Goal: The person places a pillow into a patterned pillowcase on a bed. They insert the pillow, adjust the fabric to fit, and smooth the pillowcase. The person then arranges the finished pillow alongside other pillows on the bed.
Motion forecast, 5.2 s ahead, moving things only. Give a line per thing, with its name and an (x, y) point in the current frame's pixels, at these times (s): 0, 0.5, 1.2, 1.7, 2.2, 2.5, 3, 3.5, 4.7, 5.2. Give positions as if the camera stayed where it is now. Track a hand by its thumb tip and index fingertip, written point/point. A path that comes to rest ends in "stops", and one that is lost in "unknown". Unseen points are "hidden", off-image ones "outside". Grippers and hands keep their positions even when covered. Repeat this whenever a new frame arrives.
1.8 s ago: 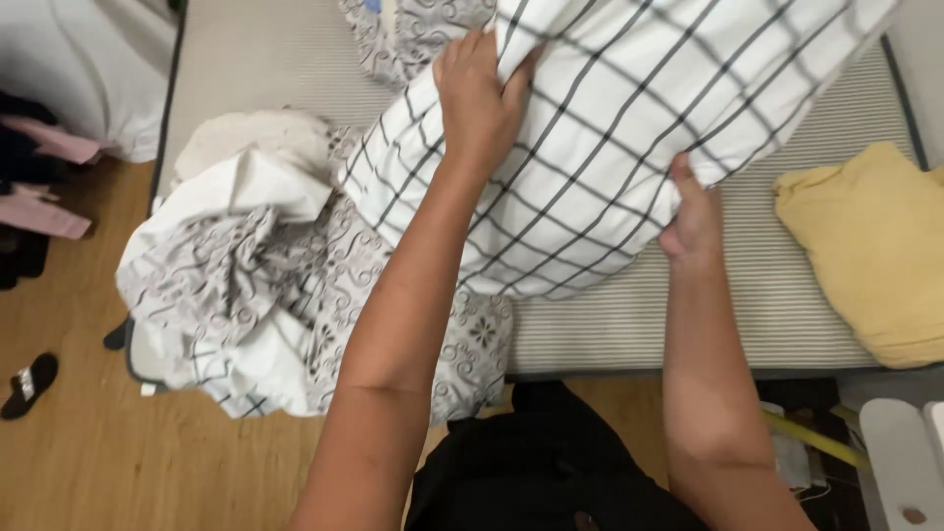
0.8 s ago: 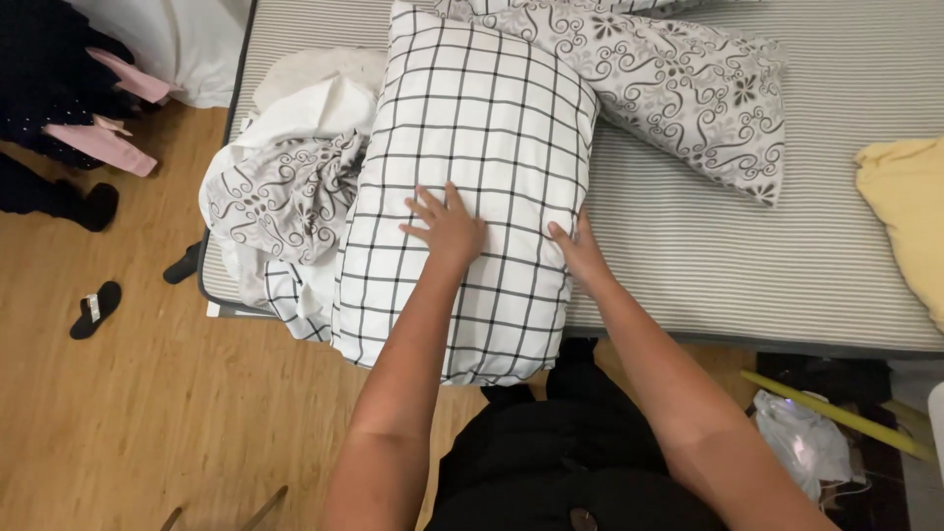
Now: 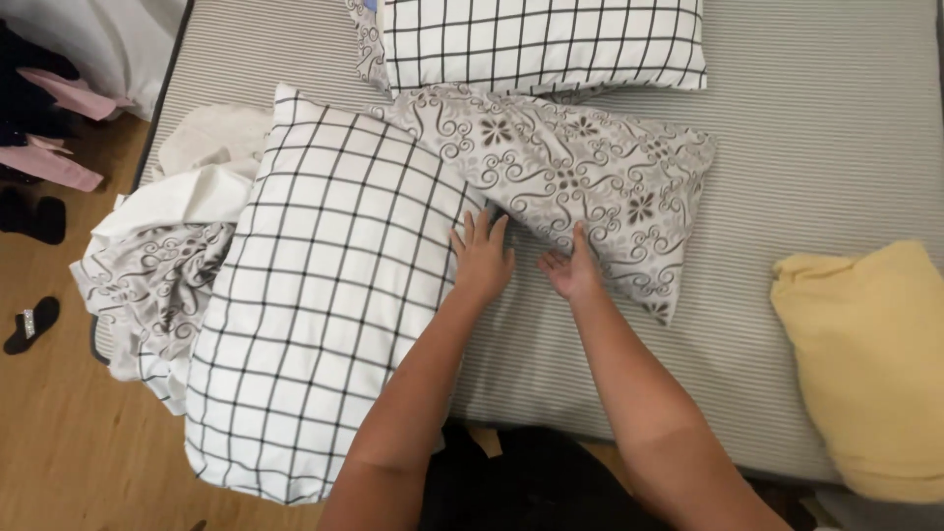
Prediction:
grey floral patterned pillow: (575, 177) (607, 155) (681, 223) (668, 237) (663, 280) (666, 292) (402, 248) (344, 276) (282, 206) (282, 206)
left hand: (510, 251)/(501, 214) (515, 224)/(516, 201) (537, 260)/(511, 242) (513, 298)/(516, 300) (546, 267)/(566, 277) (543, 263)/(561, 256) (271, 393)/(294, 348) (253, 412)/(197, 465) (533, 183)/(528, 138) (516, 102)/(507, 57)
right hand: (581, 223)/(569, 240) (659, 199)/(645, 194) (650, 312)/(654, 317) (656, 301)/(644, 296) (736, 307)/(713, 281) (787, 324)/(750, 277) (531, 275)/(479, 235) (438, 319)/(421, 309) (543, 189)/(546, 167) (537, 122)/(534, 111)

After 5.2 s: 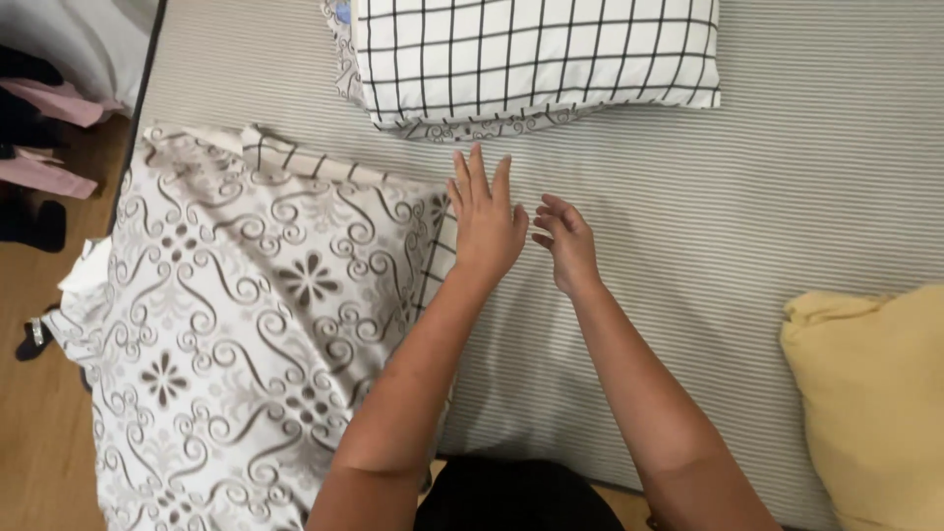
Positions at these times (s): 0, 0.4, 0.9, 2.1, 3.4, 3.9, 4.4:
white checkered pillow: (534, 52) (534, 52) (573, 35) (677, 195) outside (801, 452) (624, 443)
left hand: (517, 209)/(503, 158) (495, 159)/(476, 112) (496, 130)/(486, 93) (518, 281)/(512, 255) (606, 481)/(568, 433) (572, 348)/(587, 324) (480, 362)/(488, 374)
right hand: (546, 216)/(543, 198) (515, 143)/(517, 135) (511, 85)/(493, 106) (669, 375)/(697, 362) outside outside (708, 498)/(696, 440)

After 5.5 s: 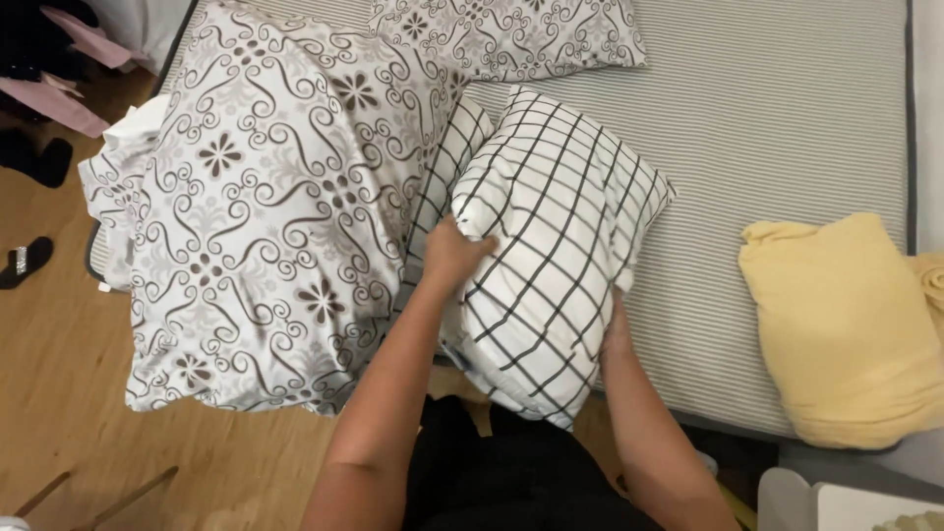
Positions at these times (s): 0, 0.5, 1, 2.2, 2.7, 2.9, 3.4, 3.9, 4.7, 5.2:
white checkered pillow: (553, 251) (549, 209) (358, 219) (365, 234) (337, 234) (371, 236) (337, 237) (319, 116) stops
left hand: (494, 242)/(458, 221) (371, 247)/(354, 215) (195, 277)/(115, 259) (203, 245)/(153, 245) (134, 245)/(107, 225) (223, 256)/(151, 240) (288, 287)/(229, 242) (448, 308)/(438, 260) (594, 261)/(597, 214) (603, 201)/(609, 157)
right hand: (614, 284)/(590, 287) (638, 269)/(613, 230) (386, 262)/(412, 245) (380, 290)/(428, 240) (374, 295)/(410, 239) (390, 295)/(434, 251) (394, 296)/(452, 260) (471, 299)/(510, 265) (599, 267)/(626, 230) (612, 208)/(630, 172)

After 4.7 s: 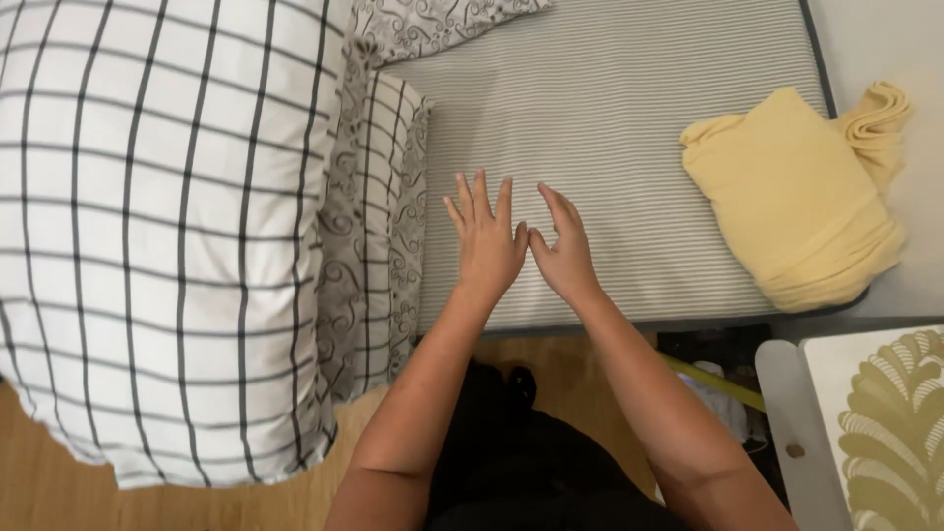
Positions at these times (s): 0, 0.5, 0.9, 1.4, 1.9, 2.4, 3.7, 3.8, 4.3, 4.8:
small grey floral patterned pillow: (435, 21) (435, 21) (435, 21) (435, 21) (435, 21) outside outside outside outside outside
left hand: (522, 225)/(506, 177) (512, 157)/(500, 107) (499, 113)/(483, 62) (485, 76)/(453, 19) (483, 70)/(454, 25) (482, 82)/(450, 64) (539, 96)/(533, 102) (548, 105)/(526, 103) (605, 151)/(600, 158) (614, 209)/(609, 185)
right hand: (529, 230)/(542, 182) (523, 161)/(528, 116) (516, 120)/(509, 77) (500, 62)/(521, 21) (521, 78)/(537, 61) (548, 66)/(548, 63) (560, 135)/(542, 136) (580, 111)/(560, 110) (622, 156)/(646, 133) (670, 209)/(662, 196)

